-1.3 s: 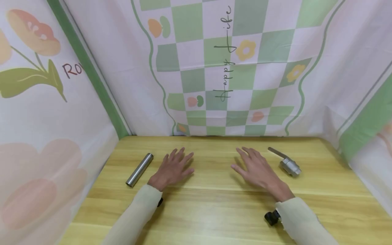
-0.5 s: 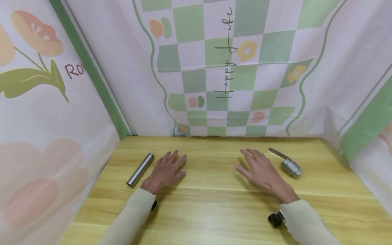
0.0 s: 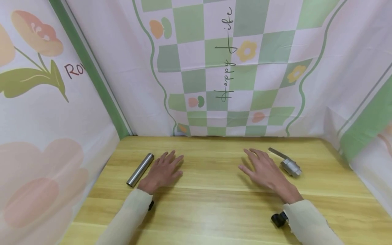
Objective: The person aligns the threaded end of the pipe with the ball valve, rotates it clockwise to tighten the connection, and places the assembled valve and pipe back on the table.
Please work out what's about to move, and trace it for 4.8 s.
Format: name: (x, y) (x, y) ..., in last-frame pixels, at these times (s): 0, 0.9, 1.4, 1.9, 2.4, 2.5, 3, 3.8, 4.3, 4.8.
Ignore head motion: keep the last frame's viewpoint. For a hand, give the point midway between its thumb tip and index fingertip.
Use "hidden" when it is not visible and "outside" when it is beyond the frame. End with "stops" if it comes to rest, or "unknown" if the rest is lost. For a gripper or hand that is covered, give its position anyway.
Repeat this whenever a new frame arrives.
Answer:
left hand: (190, 164) (182, 164) (179, 163) (174, 162) (169, 162) (167, 163) (163, 162) (152, 166) (147, 168) (143, 174)
right hand: (250, 158) (256, 157) (262, 157) (267, 157) (273, 155) (275, 156) (283, 157) (294, 161) (296, 163) (298, 165)

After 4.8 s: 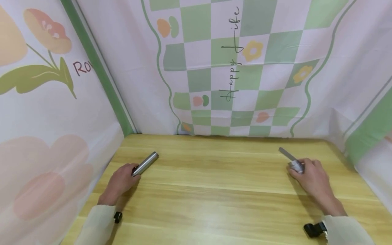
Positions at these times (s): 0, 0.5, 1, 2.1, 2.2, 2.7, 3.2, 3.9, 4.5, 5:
threaded steel pipe: (141, 167) (141, 166) (139, 163) (148, 160) (148, 160) (154, 159) (158, 158) (165, 156) (173, 155) (178, 155)
steel ball valve with lever handle: (298, 167) (298, 169) (298, 167) (289, 162) (288, 161) (285, 159) (280, 161) (276, 162) (275, 162) (273, 163)
left hand: (147, 172) (147, 170) (143, 164) (147, 160) (148, 160) (153, 159) (156, 157) (163, 154) (170, 152) (174, 151)
right hand: (302, 166) (305, 169) (303, 167) (294, 161) (294, 161) (290, 159) (286, 160) (282, 161) stops

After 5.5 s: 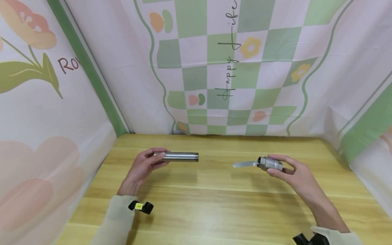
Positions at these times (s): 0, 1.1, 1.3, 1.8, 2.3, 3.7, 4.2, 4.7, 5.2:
threaded steel pipe: (176, 157) (181, 158) (183, 160) (187, 161) (189, 161) (196, 165) (197, 165) (200, 166) (201, 167)
steel ball valve with lever handle: (269, 163) (266, 165) (264, 165) (262, 167) (260, 168) (256, 169) (255, 170) (253, 172) (250, 172)
left hand: (173, 153) (178, 154) (181, 155) (185, 156) (186, 157) (193, 160) (194, 161) (196, 162) (198, 162)
right hand: (277, 162) (273, 162) (272, 163) (269, 165) (267, 166) (264, 167) (262, 168) (261, 169) (258, 171)

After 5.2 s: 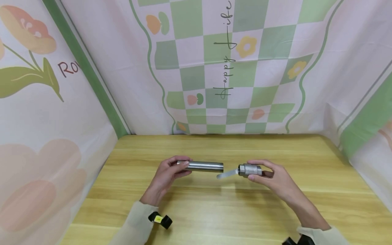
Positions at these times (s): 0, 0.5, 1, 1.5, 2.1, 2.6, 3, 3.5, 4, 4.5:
threaded steel pipe: (200, 166) (204, 168) (206, 170) (208, 171) stops
steel ball valve with lever handle: (249, 170) (247, 172) (246, 173) stops
left hand: (197, 161) (201, 163) (203, 165) (205, 166) (206, 167) (206, 167) (207, 168) stops
right hand: (256, 168) (254, 170) (252, 170) stops

